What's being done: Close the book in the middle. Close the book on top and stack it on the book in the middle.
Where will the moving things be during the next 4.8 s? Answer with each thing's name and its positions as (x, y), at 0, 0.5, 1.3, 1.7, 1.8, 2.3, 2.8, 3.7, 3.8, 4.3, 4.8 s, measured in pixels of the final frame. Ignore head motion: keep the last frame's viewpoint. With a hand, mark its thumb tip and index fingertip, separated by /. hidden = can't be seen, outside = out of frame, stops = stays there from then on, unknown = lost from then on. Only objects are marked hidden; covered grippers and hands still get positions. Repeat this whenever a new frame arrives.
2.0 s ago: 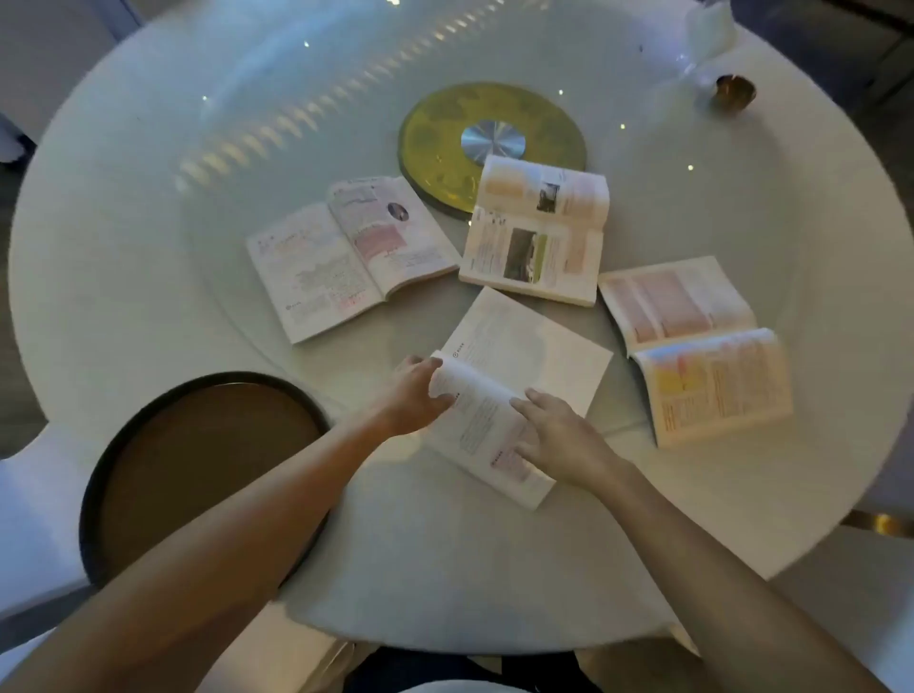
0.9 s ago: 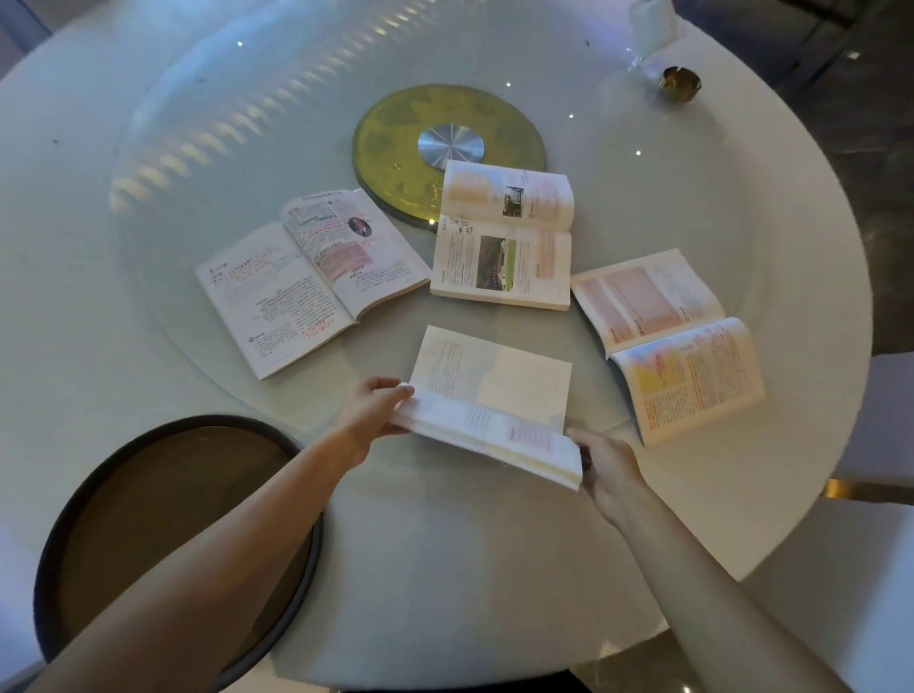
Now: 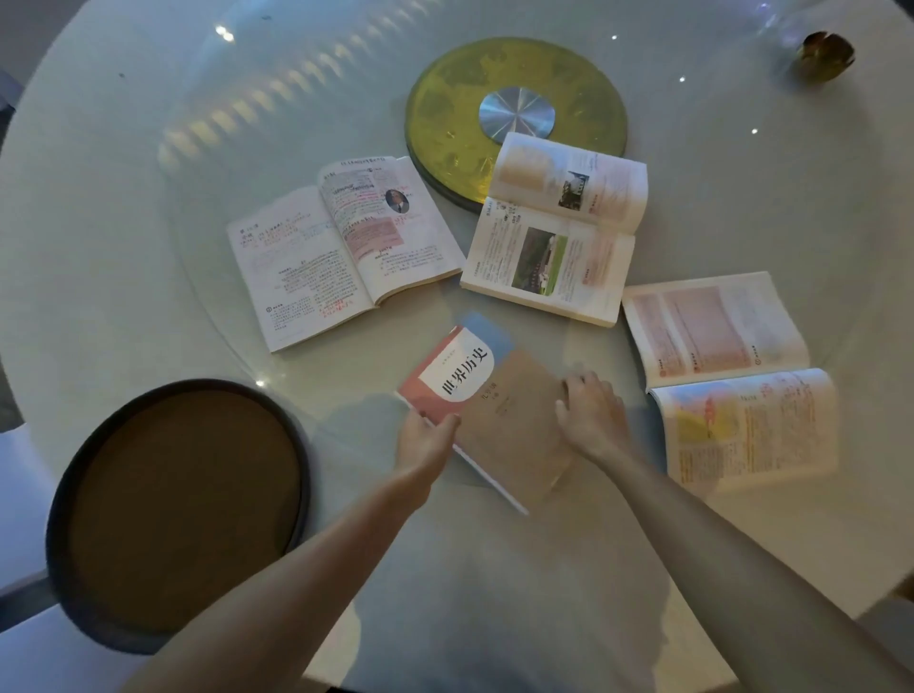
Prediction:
tan World History textbook: (488, 410) (487, 422) (483, 439) (483, 439) (483, 439) (483, 439) (483, 439) (483, 439) (483, 439) hidden hidden
Chinese History textbook with golden relief cover: (557, 229) (557, 229) (560, 227) (556, 243) (555, 250) (565, 225) (552, 228) (530, 305) (517, 338) (501, 418) (492, 426)
left hand: (453, 419)/(448, 412) (469, 383)/(444, 364) (507, 245)/(476, 230) (485, 249)/(480, 255) (487, 254)/(479, 258) (477, 194)/(488, 209) (493, 234)/(480, 237) (457, 251)/(456, 244) (456, 270)/(456, 260) (465, 335)/(471, 326) (456, 347)/(442, 322)
right hand: (561, 401)/(567, 388) (561, 429)/(566, 427) (613, 274)/(612, 278) (615, 283)/(615, 287) (624, 284)/(630, 284) (658, 237)/(630, 228) (608, 231)/(616, 230) (585, 351)/(579, 355) (570, 388)/(567, 389) (534, 503)/(531, 510) (545, 479)/(552, 514)

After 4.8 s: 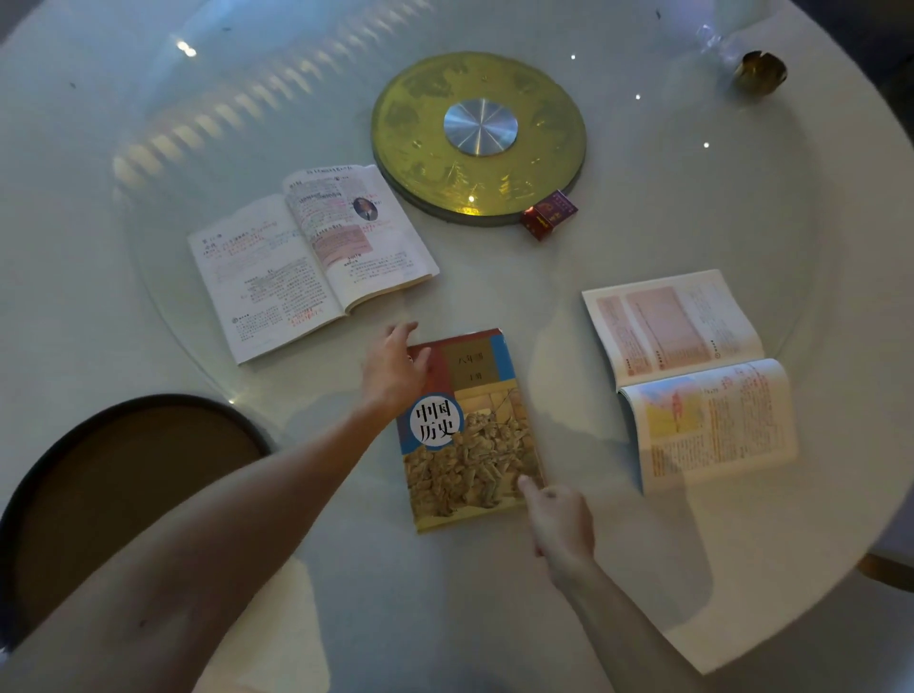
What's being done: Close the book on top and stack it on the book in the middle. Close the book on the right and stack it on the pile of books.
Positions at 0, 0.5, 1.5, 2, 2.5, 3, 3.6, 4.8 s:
Chinese History textbook with golden relief cover: (467, 427) (467, 425) (434, 407) stops
Chinese History textbook with horse chariot cover: (691, 376) (691, 376) (682, 374) (676, 382) (682, 364) (653, 356) (634, 361) (496, 420)
left hand: (428, 350)/(414, 325) (413, 443)/(418, 452) (656, 421)/(645, 430) (644, 427)/(645, 441) (618, 382)/(637, 400) (639, 423)/(640, 431) (608, 366)/(588, 354) (435, 408)/(433, 401)
right hand: (522, 478)/(531, 513) (512, 411)/(512, 420) (753, 418)/(770, 427) (788, 431)/(785, 437) (801, 358)/(804, 352) (722, 315)/(721, 307) (685, 345)/(699, 332) (546, 418)/(546, 429)

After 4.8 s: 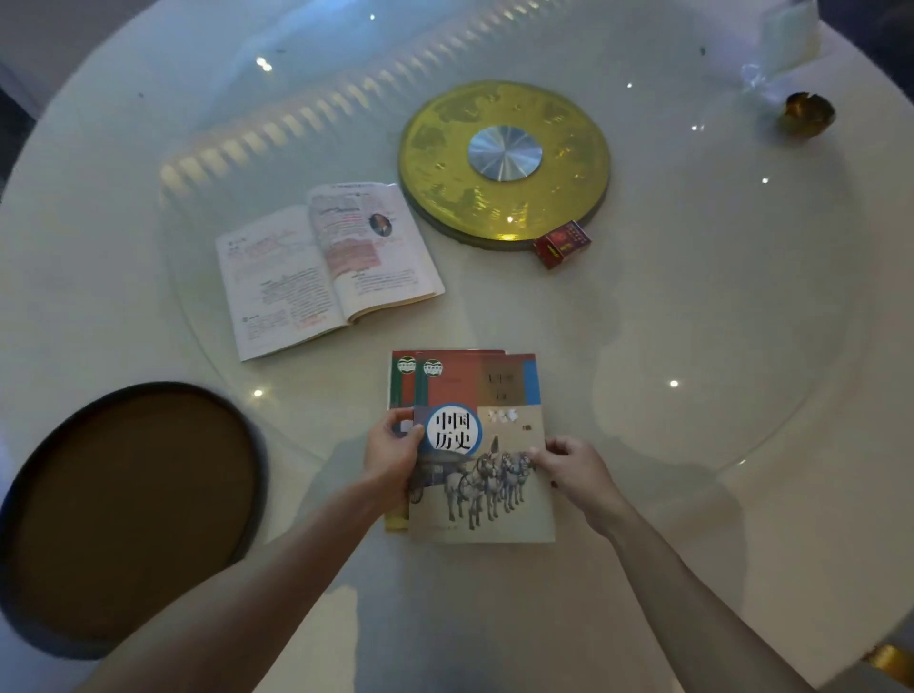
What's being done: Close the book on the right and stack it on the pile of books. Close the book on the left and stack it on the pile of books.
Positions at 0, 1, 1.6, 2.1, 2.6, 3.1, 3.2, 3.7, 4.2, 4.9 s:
Chinese History textbook with horse chariot cover: (481, 446) (459, 445) (464, 450) (464, 450) (464, 450) (464, 450) (464, 450) (464, 450) (464, 450) hidden
World History textbook with warship cover: (330, 267) (330, 267) (327, 263) (286, 276) (286, 285) (278, 294) (274, 284) (288, 297) (402, 335) (455, 442)
left hand: (418, 426)/(418, 419) (369, 392)/(362, 388) (249, 324)/(231, 338) (259, 326)/(262, 331) (250, 333)/(252, 338) (252, 306)/(250, 314) (263, 277)/(273, 295) (294, 312)/(313, 302) (339, 348)/(363, 334) (411, 446)/(403, 434)
right hand: (528, 450)/(529, 462) (503, 404)/(514, 392) (380, 293)/(382, 290) (322, 305)/(329, 316) (338, 315)/(361, 303) (325, 312)/(326, 306) (319, 309)/(321, 305) (315, 343)/(324, 340) (453, 341)/(444, 340) (504, 441)/(508, 449)

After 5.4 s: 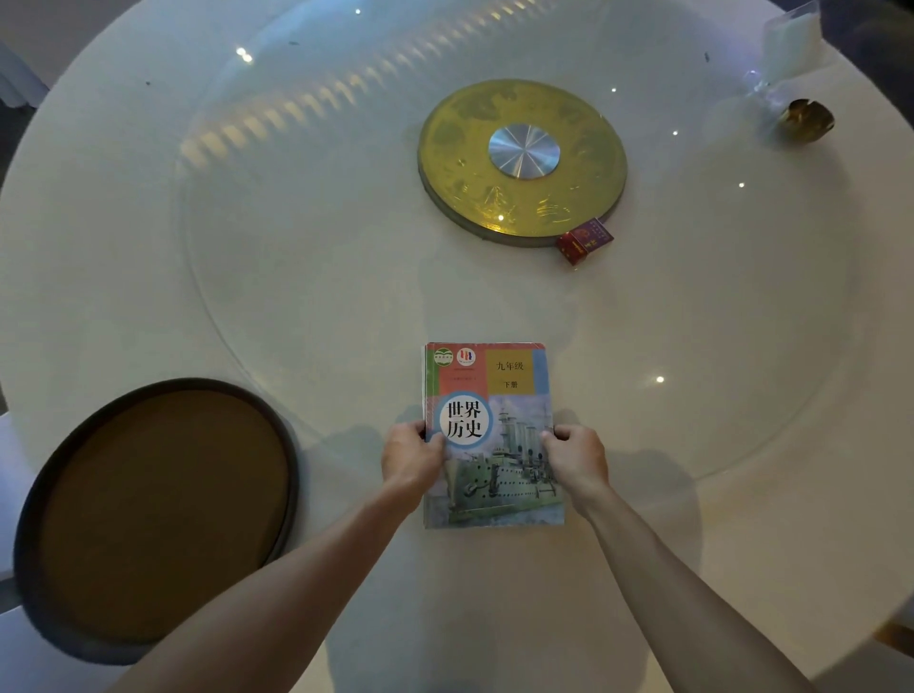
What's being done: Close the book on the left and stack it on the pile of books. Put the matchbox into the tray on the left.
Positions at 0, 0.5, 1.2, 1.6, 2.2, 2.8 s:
World History textbook with warship cover: (493, 433) (493, 403) stops
small red matchbox: (584, 240) (584, 240) (584, 240) (563, 254) (388, 303) (196, 462)
left hand: (439, 435)/(444, 433) (444, 381)/(434, 379) (566, 263)/(540, 259) (555, 248)/(540, 251) (368, 292)/(363, 277) (168, 457)/(168, 454)
right hand: (548, 437)/(551, 454) (553, 393)/(551, 411) (608, 251)/(621, 226) (581, 255)/(583, 263) (402, 306)/(407, 311) (204, 464)/(213, 462)

